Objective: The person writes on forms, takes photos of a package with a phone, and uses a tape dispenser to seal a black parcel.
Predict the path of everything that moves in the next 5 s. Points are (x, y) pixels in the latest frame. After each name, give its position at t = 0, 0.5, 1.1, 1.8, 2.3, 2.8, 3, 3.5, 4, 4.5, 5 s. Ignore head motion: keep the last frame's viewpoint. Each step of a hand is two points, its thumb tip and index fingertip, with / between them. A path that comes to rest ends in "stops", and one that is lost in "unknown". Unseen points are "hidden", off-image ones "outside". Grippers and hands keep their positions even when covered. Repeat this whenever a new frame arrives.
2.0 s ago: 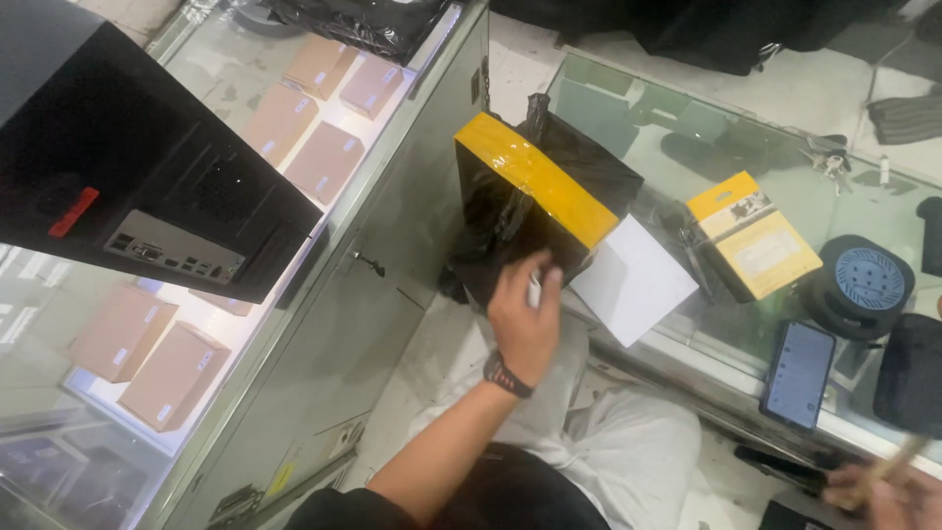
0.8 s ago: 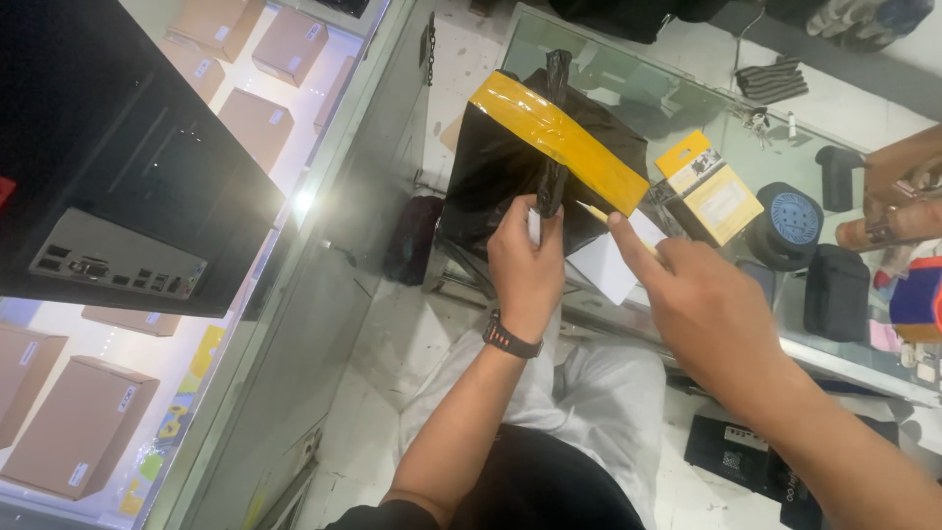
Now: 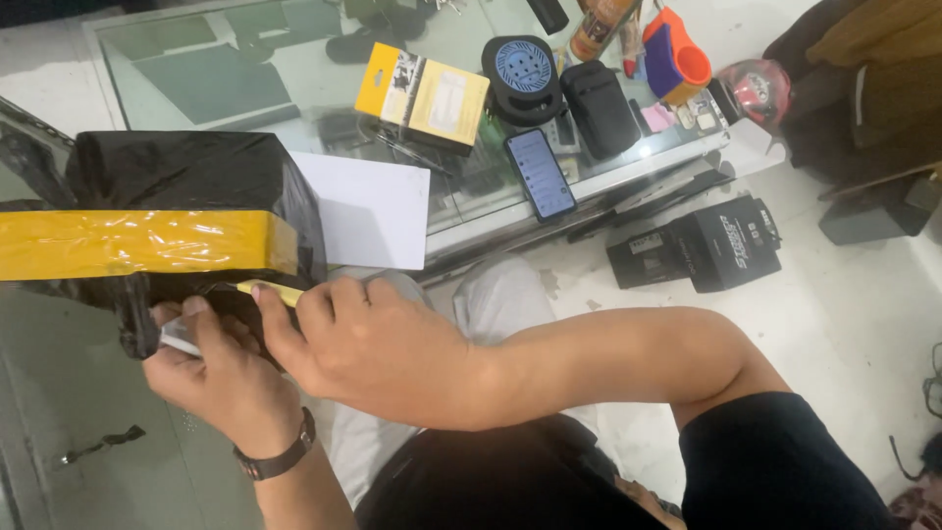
black parcel with yellow tape: (169, 228) (157, 235) (159, 251) (162, 253) (165, 246) (165, 246) (165, 246) (140, 236) (122, 238) (153, 227) (164, 225)
yellow utility knife: (278, 291) (318, 287) (261, 284) (278, 293) (461, 185) (470, 180) stops
small folded white paper: (180, 339) (186, 332) (186, 341) (182, 340) (236, 364) (326, 324) (328, 334) (236, 274) (192, 282) hidden hidden
left hand: (194, 299)/(219, 344) (200, 299)/(203, 306) (180, 304)/(195, 319) (174, 314)/(183, 312) (231, 354)/(217, 346) (299, 327)/(277, 324) (298, 351)/(294, 354) (179, 304)/(179, 285) (177, 311)/(180, 306) (196, 296)/(201, 287) (197, 272)/(190, 284)
right hand: (318, 311)/(269, 293) (400, 309)/(309, 282) (360, 295)/(265, 279) (368, 301)/(278, 292) (473, 195)/(475, 189) (379, 308)/(367, 250) (365, 327)/(362, 316) (264, 242)/(251, 251) (205, 265)/(187, 264) (243, 296)/(215, 276) (254, 268)/(249, 274)

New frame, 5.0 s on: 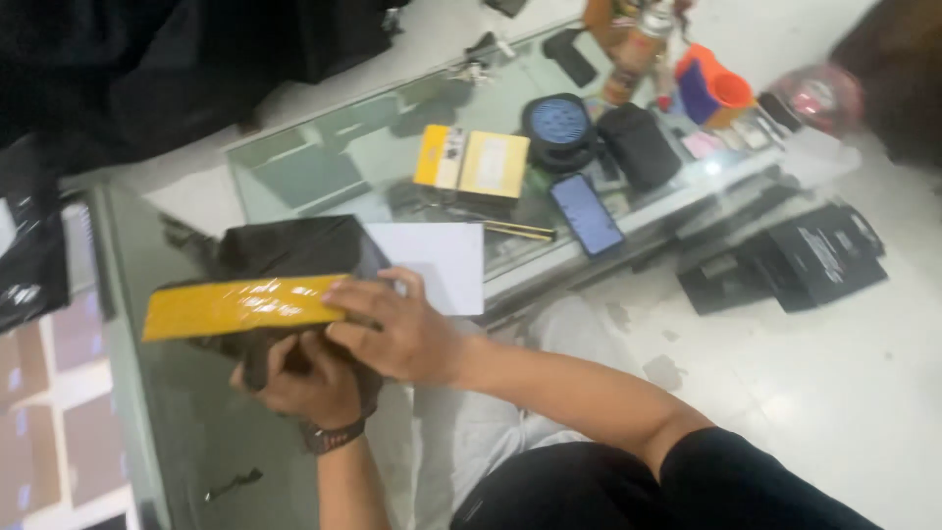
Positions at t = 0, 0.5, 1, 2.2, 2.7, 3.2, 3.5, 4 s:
black parcel with yellow tape: (277, 302) (297, 310) stops
orange and blue tape dispenser: (709, 85) (709, 85) (758, 70) (692, 344) (665, 312) (639, 325) (645, 338) (633, 348)
left hand: (301, 337)/(296, 347) (453, 413)/(431, 409) (551, 357)/(537, 345) (636, 309)/(648, 329) (583, 314)/(602, 340) (560, 338)/(569, 354) (499, 352)/(554, 334) (528, 339)/(528, 371)
right hand: (342, 330)/(339, 335) (699, 123)/(706, 116) (770, 75)/(782, 45) (726, 370)/(712, 305) (696, 341)/(668, 286) (671, 355)/(649, 297) (661, 369)/(638, 309) (653, 376)/(633, 324)

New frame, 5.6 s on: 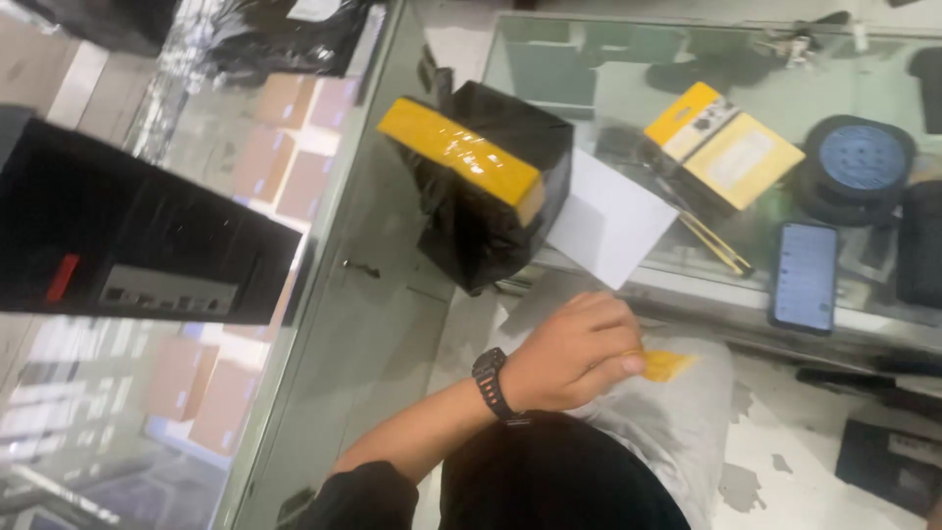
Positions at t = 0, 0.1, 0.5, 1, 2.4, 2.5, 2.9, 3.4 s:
short strip of yellow tape: (665, 364) (624, 362) (492, 305) (462, 238) (478, 213) (478, 208) (486, 197) (492, 196)
left hand: (644, 359)/(628, 365) (605, 362)/(590, 360) (478, 303)/(470, 301) (414, 239)/(384, 198) (475, 207)/(464, 196) (475, 198)/(464, 197) (480, 182)/(466, 179) (473, 177)/(480, 171)

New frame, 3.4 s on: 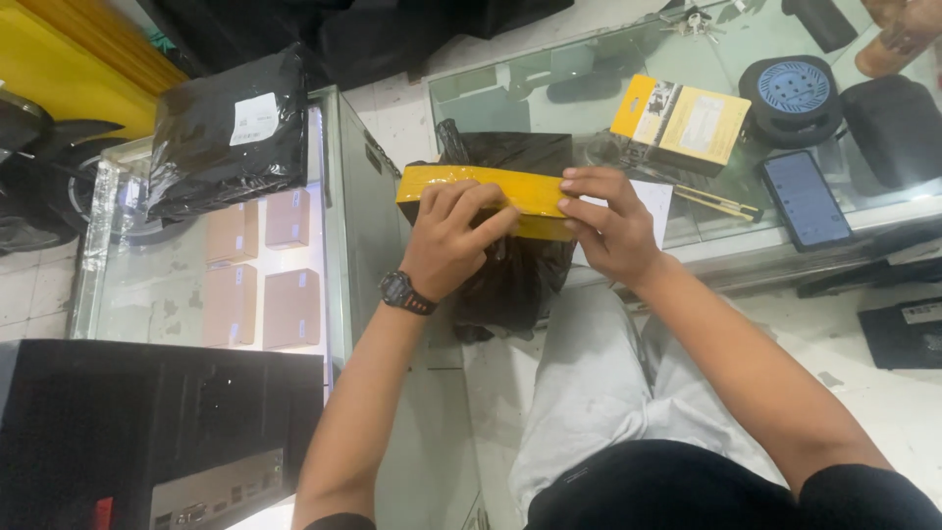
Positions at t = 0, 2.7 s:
black parcel with yellow tape: (497, 221) (352, 183)
short strip of yellow tape: (542, 228) (386, 170)
left hand: (513, 219)/(521, 210) (386, 323)/(323, 349)
right hand: (562, 222)/(558, 205) (397, 186)/(406, 154)

